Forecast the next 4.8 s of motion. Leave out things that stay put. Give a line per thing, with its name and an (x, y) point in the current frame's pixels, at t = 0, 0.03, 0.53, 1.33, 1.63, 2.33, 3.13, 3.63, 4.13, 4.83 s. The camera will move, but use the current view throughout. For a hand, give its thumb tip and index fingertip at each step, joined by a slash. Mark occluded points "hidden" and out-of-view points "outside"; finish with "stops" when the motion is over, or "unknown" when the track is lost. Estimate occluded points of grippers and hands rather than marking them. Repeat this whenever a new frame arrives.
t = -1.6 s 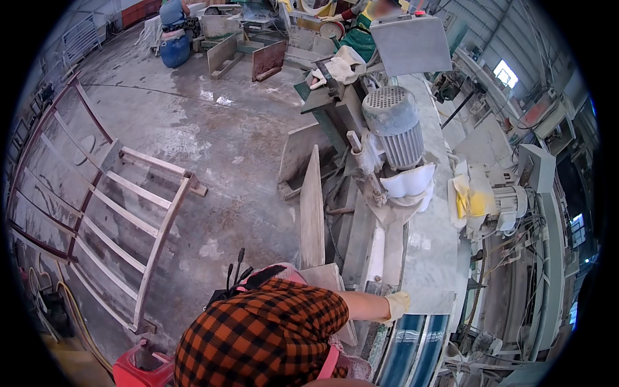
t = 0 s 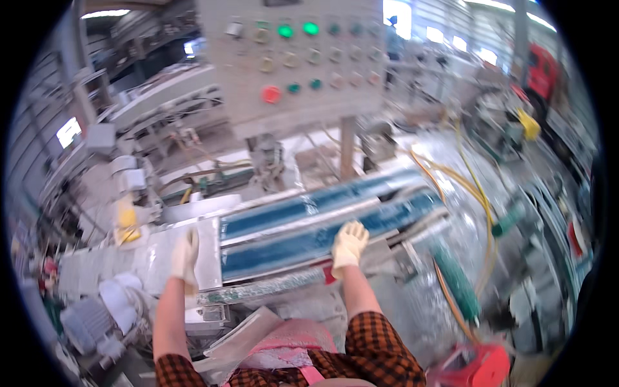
left hand: (195, 232)/(191, 229) (187, 212)/(184, 206) outside outside outside (148, 57)/(140, 40) (216, 269)/(206, 263) stops
right hand: (340, 240)/(348, 225) (341, 238)/(349, 223) (341, 243)/(350, 226) (342, 261)/(352, 226) (342, 260)/(352, 226) (341, 245)/(352, 224) stops

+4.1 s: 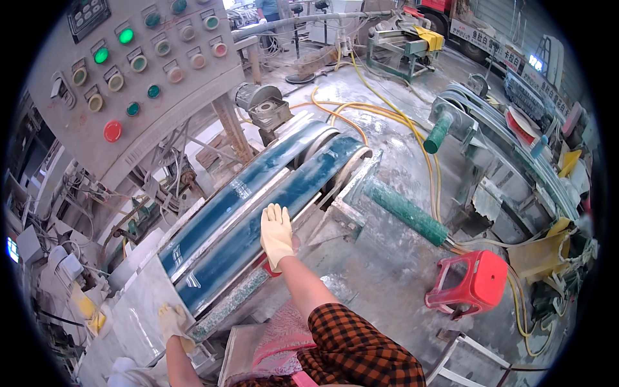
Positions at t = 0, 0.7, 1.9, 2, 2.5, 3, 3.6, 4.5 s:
left hand: (176, 306)/(166, 306) (179, 307)/(170, 308) (181, 303)/(174, 306) (182, 302)/(174, 305) (183, 302)/(175, 305) (184, 301)/(175, 303) stops

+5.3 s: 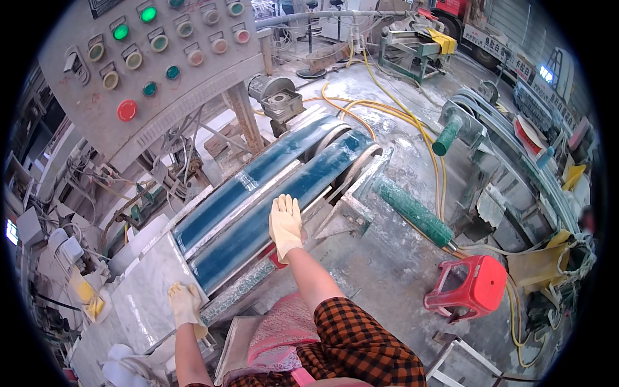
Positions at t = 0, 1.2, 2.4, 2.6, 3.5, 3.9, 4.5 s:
left hand: (191, 285)/(180, 287) (195, 283)/(181, 283) (199, 281)/(183, 281) (199, 280)/(183, 281) (208, 275)/(201, 281) (217, 267)/(193, 269) (219, 264)/(196, 264)

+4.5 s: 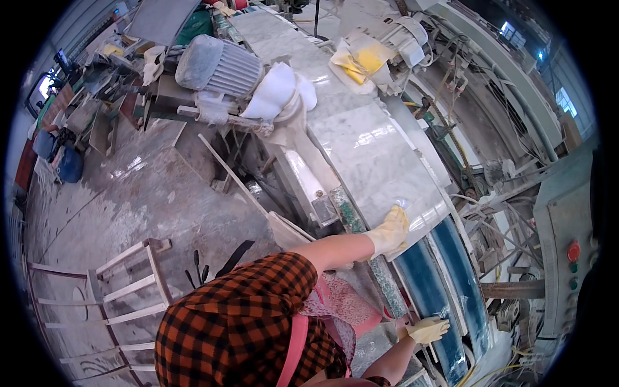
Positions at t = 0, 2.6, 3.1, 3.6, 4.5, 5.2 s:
narrow white marble strip: (417, 217) (417, 217) (417, 217) (417, 217) (419, 234) (419, 236)
wide white marble tile: (385, 172) (385, 172) (385, 172) (385, 172) (385, 174) (372, 163)
left hand: (404, 247)/(406, 219) (379, 227)/(387, 215) (381, 233)/(383, 218) (382, 233)/(382, 216) (386, 238)/(381, 210) (387, 240)/(381, 214)

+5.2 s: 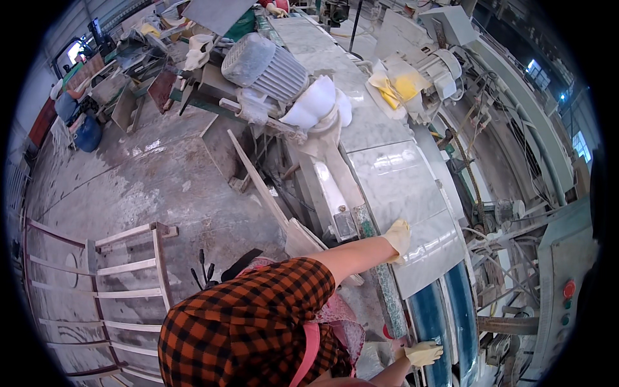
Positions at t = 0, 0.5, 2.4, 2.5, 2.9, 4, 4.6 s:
narrow white marble strip: (430, 264) (430, 264) (428, 272) (433, 278) stops
wide white marble tile: (398, 189) (397, 196) (389, 196) (407, 211) stops
left hand: (399, 264)/(397, 239) (400, 264)/(399, 240) (417, 254)/(425, 239) (408, 266)/(420, 253) (413, 264)/(423, 252) (417, 269)/(426, 257) (415, 272)/(425, 259)
right hand: (436, 345)/(439, 350) (435, 346)/(438, 349) (432, 352)/(437, 359) (443, 352)/(444, 352) (552, 311)/(568, 307) unknown

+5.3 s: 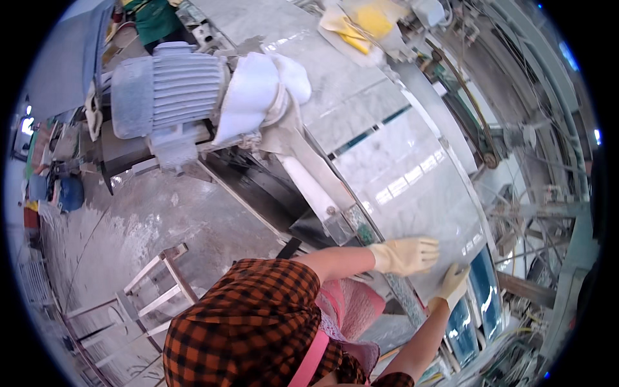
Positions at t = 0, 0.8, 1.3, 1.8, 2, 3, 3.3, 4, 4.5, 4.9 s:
narrow white marble strip: (449, 257) (454, 259) (472, 378) (431, 370) (431, 350) outside outside outside outside outside
left hand: (424, 269)/(430, 262) (422, 272)/(433, 265) (426, 266)/(433, 257) (428, 320)/(428, 323) (416, 299)/(417, 303) outside outside (449, 375)/(445, 373) outside/(435, 377) outside
right hand: (456, 262)/(467, 264) (452, 261)/(457, 260) (466, 362)/(469, 353) (432, 363)/(436, 354) (426, 351)/(431, 339) (410, 338)/(421, 337) (405, 341)/(416, 337) outside/(406, 386) outside outside

